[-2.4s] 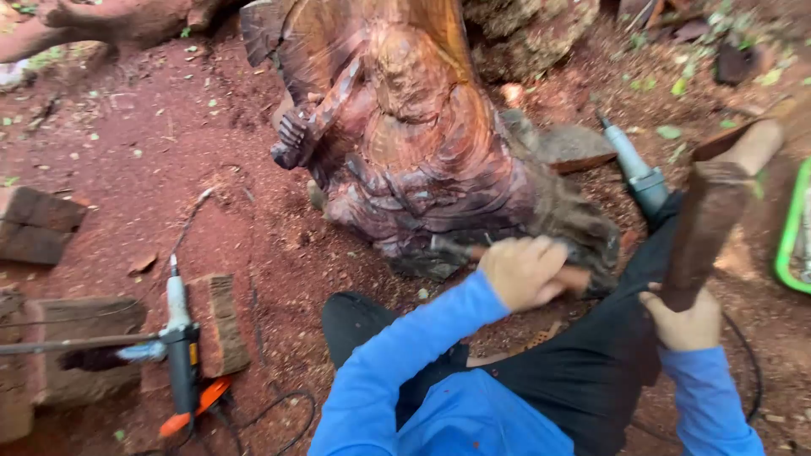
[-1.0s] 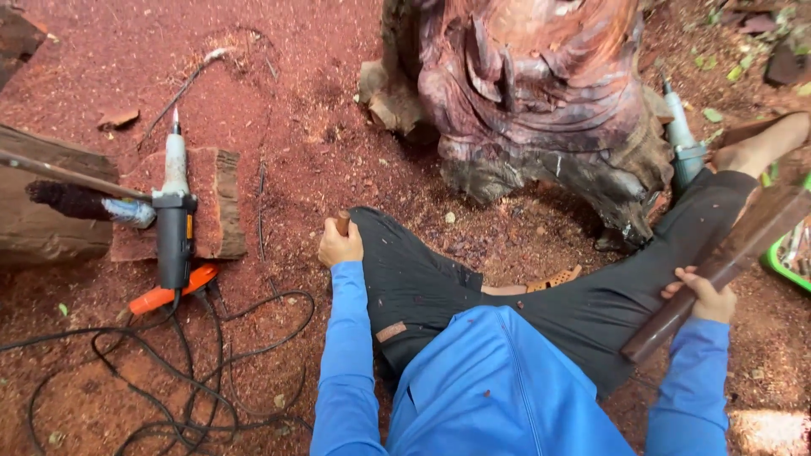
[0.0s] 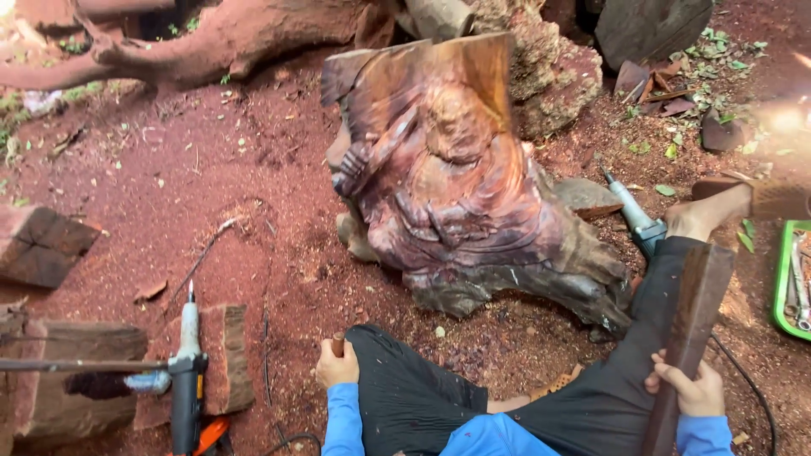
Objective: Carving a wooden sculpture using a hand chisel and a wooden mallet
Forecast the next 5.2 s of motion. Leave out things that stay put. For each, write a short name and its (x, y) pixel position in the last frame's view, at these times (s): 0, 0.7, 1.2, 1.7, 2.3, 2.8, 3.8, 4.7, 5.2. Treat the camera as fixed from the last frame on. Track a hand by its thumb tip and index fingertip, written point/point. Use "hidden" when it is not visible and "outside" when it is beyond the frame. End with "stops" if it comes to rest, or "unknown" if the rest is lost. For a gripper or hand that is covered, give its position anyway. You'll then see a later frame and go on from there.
wooden-handled chisel: (337, 346) (344, 333) (342, 337) (344, 336) (331, 110) (271, 129) (334, 93) (358, 64) (365, 70)
dark wooden club mallet: (687, 348) (714, 328) (715, 329) (692, 320) (693, 321) (685, 316) (702, 228) hidden hidden
left hand: (347, 342)/(337, 347) (355, 332)/(346, 335) (353, 334)/(344, 338) (352, 334)/(345, 341) (298, 109)/(286, 105) (256, 119)/(239, 121) (325, 79)/(311, 79) (369, 45)/(361, 51) (383, 59)/(379, 60)
right hand: (663, 368)/(662, 355) (701, 370)/(687, 357) (700, 375)/(684, 362) (684, 357)/(675, 351) (685, 353)/(679, 353) (679, 345)/(673, 347) (678, 282)/(685, 244) unknown

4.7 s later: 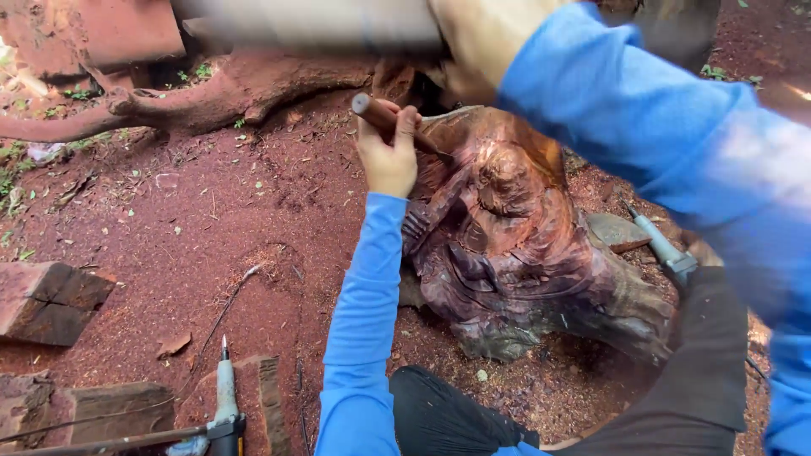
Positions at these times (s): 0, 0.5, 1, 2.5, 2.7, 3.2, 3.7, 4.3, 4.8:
wooden-handled chisel: (400, 128) (408, 134) (410, 136) (407, 132) (413, 131) (413, 118) (421, 117) (420, 112) (413, 135)
dark wooden club mallet: hidden hidden hidden outside outside (463, 3) (476, 14) (490, 27) (547, 30)
left hand: (413, 110)/(402, 114) (427, 123)/(421, 123) (424, 121)/(420, 122) (401, 98)/(402, 125) (405, 103)/(409, 125) (426, 94)/(427, 117) (422, 99)/(427, 105) (436, 93)/(434, 107) (411, 101)/(413, 122)

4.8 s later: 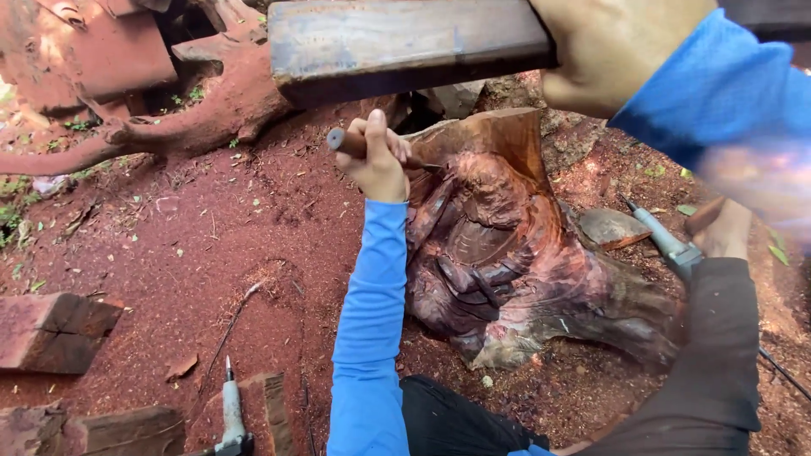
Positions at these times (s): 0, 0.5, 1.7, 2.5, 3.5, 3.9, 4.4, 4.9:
wooden-handled chisel: (383, 152) (412, 134) (382, 151) (378, 196) (482, 116) (474, 111) (462, 120) (477, 129)
dark wooden club mallet: (507, 35) hidden (438, 77) (569, 94) (717, 169) (633, 58) (576, 51) (637, 85)
left hand: (376, 117)/(381, 139) (425, 112)/(428, 118) (379, 123)/(383, 136) (368, 170)/(371, 193) (515, 88)/(497, 84) (501, 86)/(487, 85) (481, 96)/(479, 93) (502, 109)/(498, 91)

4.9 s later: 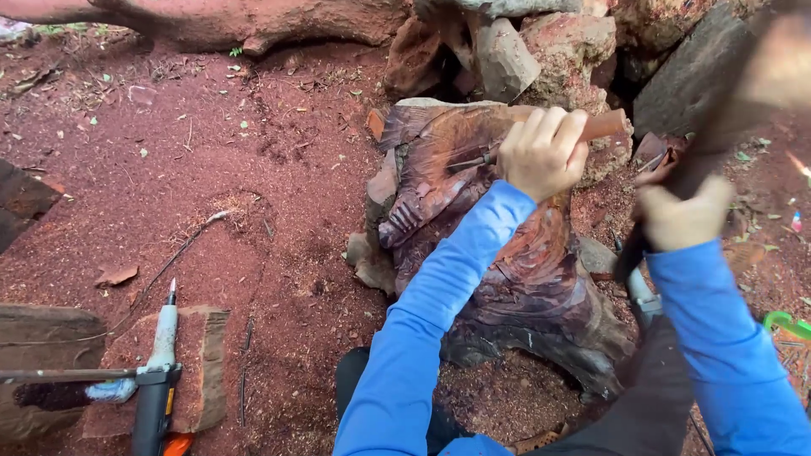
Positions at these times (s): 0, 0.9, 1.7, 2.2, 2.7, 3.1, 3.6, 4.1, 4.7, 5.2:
wooden-handled chisel: (537, 143) (513, 176) (536, 355) (506, 393) (489, 297) (489, 294) (481, 296) (533, 342) (332, 323) (347, 241)
dark wooden club mallet: (703, 152) (679, 221) (719, 405) (683, 389) (670, 423) (512, 373) (512, 370) (629, 385) outside outside
left hand: (570, 131)/(574, 112) (594, 155)/(574, 123) (592, 369)/(558, 371) (530, 414)/(541, 403) (537, 308)/(515, 317) (535, 305)/(512, 314) (528, 307)/(505, 318) (566, 359)/(552, 349) (329, 303)/(320, 329) (367, 215)/(357, 239)
right hand: (661, 190)/(682, 172) (648, 284)/(669, 251) (675, 444)/(681, 448) (660, 443)/(679, 445) (690, 286)/(662, 339) (518, 389)/(524, 381) (500, 377)/(503, 357) (580, 419)/(604, 393) (678, 454)/(704, 433) outside/(660, 452)

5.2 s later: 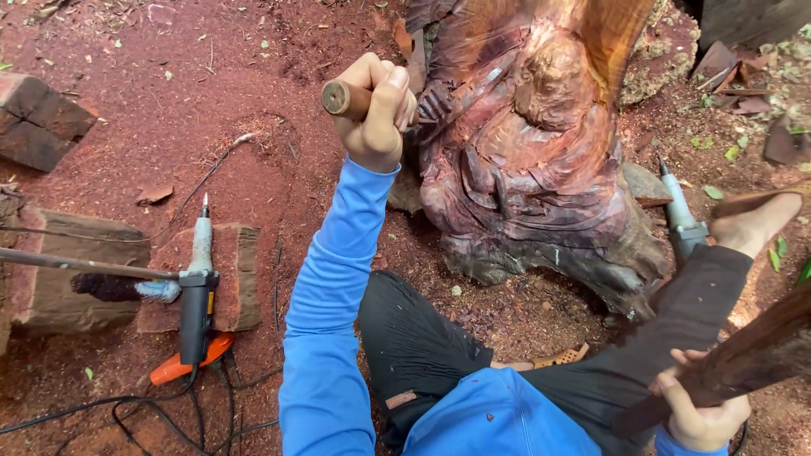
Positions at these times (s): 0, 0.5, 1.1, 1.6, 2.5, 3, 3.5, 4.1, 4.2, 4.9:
wooden-handled chisel: (376, 106) (403, 121) (451, 136) (491, 148) (394, 307) (391, 319) (462, 300) (548, 112) (554, 111) (540, 88)
dark wooden club mallet: (735, 367) (703, 241) (552, 159) (691, 213) hidden hidden (726, 336) (737, 247) (717, 211) (675, 130)
left hand: (397, 76)/(387, 104) (436, 100)/(419, 129) (542, 151)/(517, 136) (562, 160)/(529, 132) (414, 305)/(405, 301) (406, 307)/(400, 310) (503, 298)/(489, 289) (610, 115)/(606, 89) (614, 111)/(610, 85) (600, 65)/(582, 51)
right hand: (669, 382)/(691, 358) (658, 296)/(710, 249) (606, 224)/(624, 156) (633, 218)/(637, 208) unknown

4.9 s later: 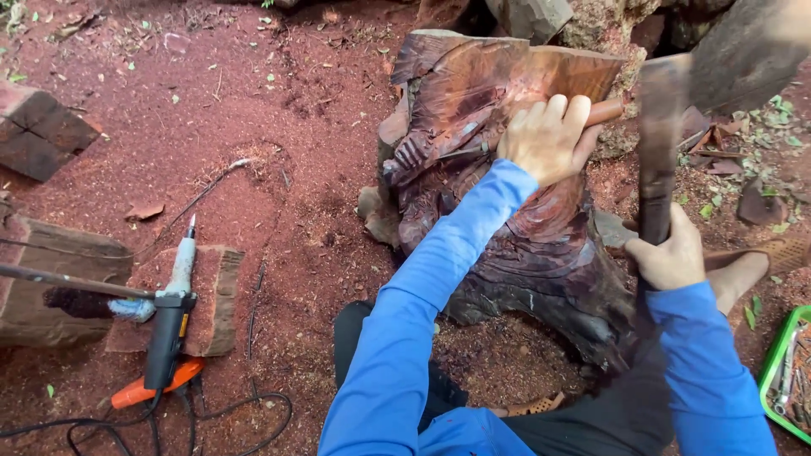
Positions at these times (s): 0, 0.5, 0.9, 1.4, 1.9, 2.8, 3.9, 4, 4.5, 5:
wooden-handled chisel: (535, 134) (544, 148) (527, 138) (527, 136) (528, 131) (522, 134) (520, 137) (515, 140) (494, 134) (512, 144)
dark wooden club mallet: (658, 184) (724, 231) (644, 166) (711, 186) (660, 127) (676, 126) (648, 136) (714, 129) (634, 141) (671, 132)
left hand: (591, 119)/(575, 106) (616, 138)/(606, 100) (591, 130)/(582, 96) (593, 125)/(581, 90) (584, 119)/(570, 90) (576, 108)/(559, 86) (576, 123)/(561, 91) (574, 124)/(556, 94) (540, 113)/(526, 87) (558, 132)/(544, 95)
right hand: (630, 244)/(636, 218) (671, 248)/(689, 222) (637, 220)/(656, 194) (671, 197)/(708, 175) (662, 192)/(677, 168) (653, 191)/(674, 165) (653, 201)/(664, 180) (670, 182)/(696, 158) (627, 202)/(647, 174) (647, 203)/(659, 183)

